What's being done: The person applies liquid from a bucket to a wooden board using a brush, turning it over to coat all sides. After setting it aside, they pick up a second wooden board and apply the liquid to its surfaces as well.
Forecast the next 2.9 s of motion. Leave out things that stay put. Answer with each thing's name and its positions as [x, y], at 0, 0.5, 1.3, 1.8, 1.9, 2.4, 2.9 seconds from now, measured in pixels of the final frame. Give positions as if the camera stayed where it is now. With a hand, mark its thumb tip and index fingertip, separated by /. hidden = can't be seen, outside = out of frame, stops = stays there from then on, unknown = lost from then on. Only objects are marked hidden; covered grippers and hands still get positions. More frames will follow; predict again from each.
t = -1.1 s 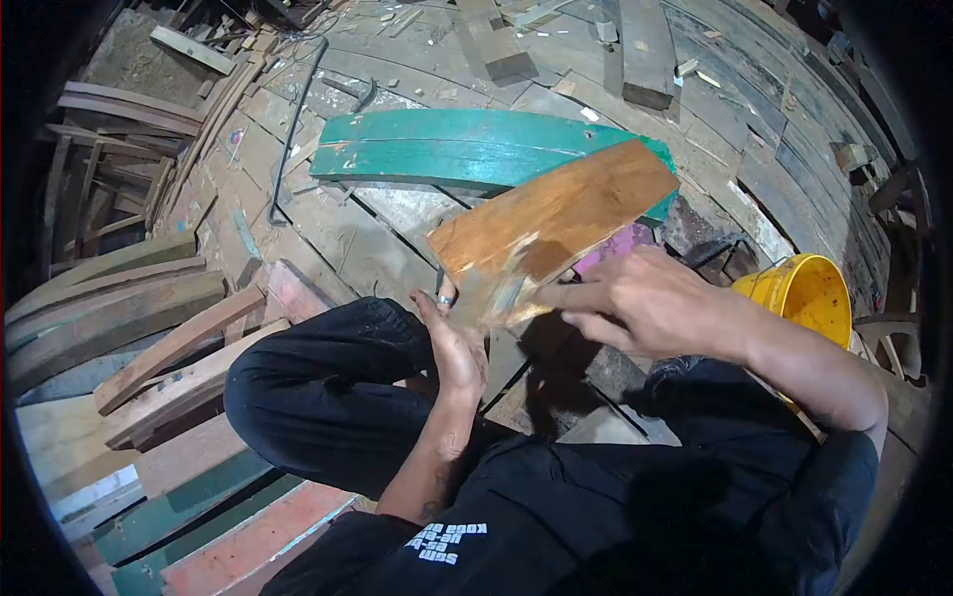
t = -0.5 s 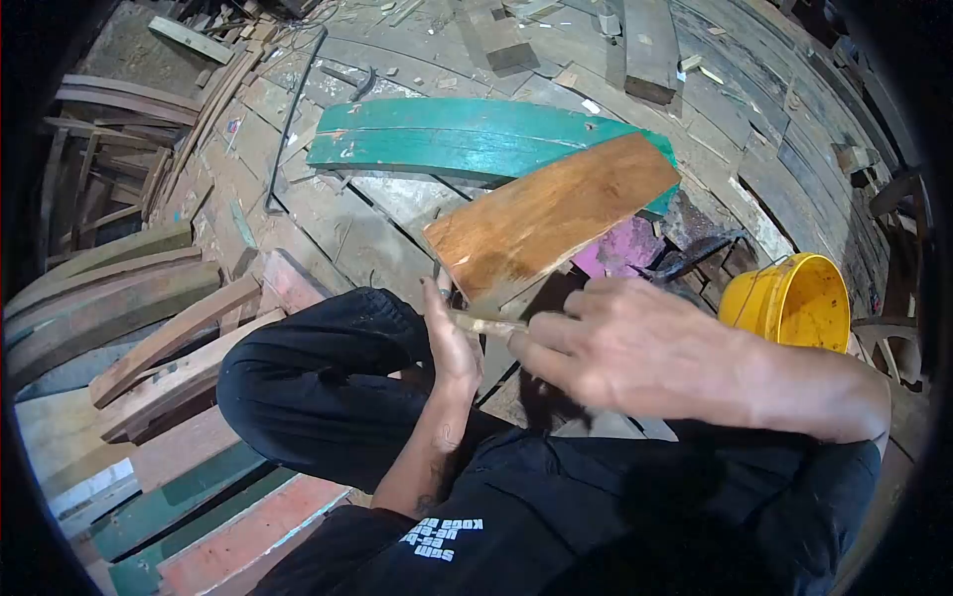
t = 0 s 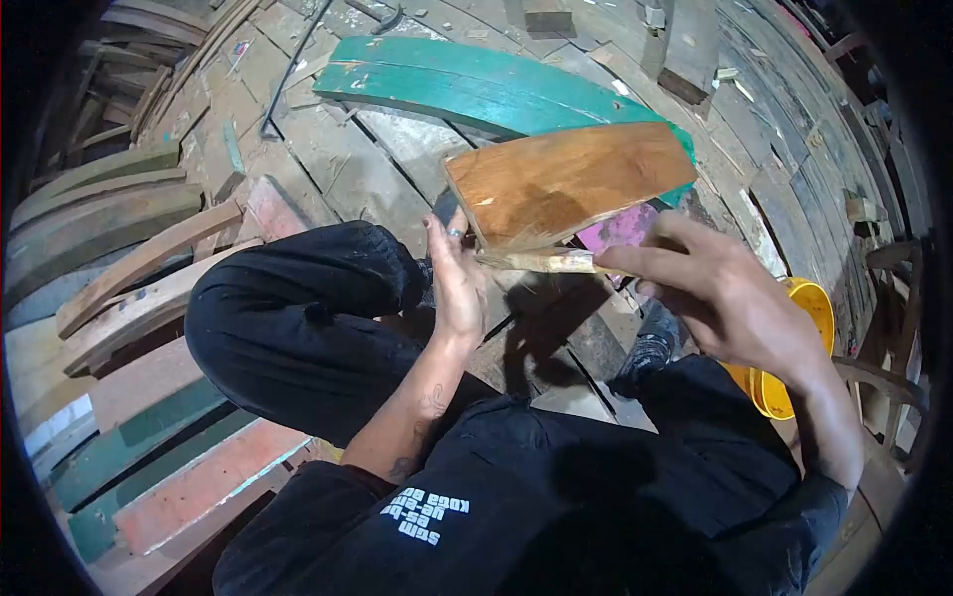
wooden-handled paintbrush: [543, 262] [546, 283] [656, 211] [601, 247] [571, 282] [606, 247] [734, 216]
right hand: [669, 290]/[619, 255] [660, 319]/[600, 283] [719, 247]/[689, 217] [692, 286]/[649, 248] [677, 301]/[627, 268] [669, 283]/[651, 251] [755, 232]/[756, 224]

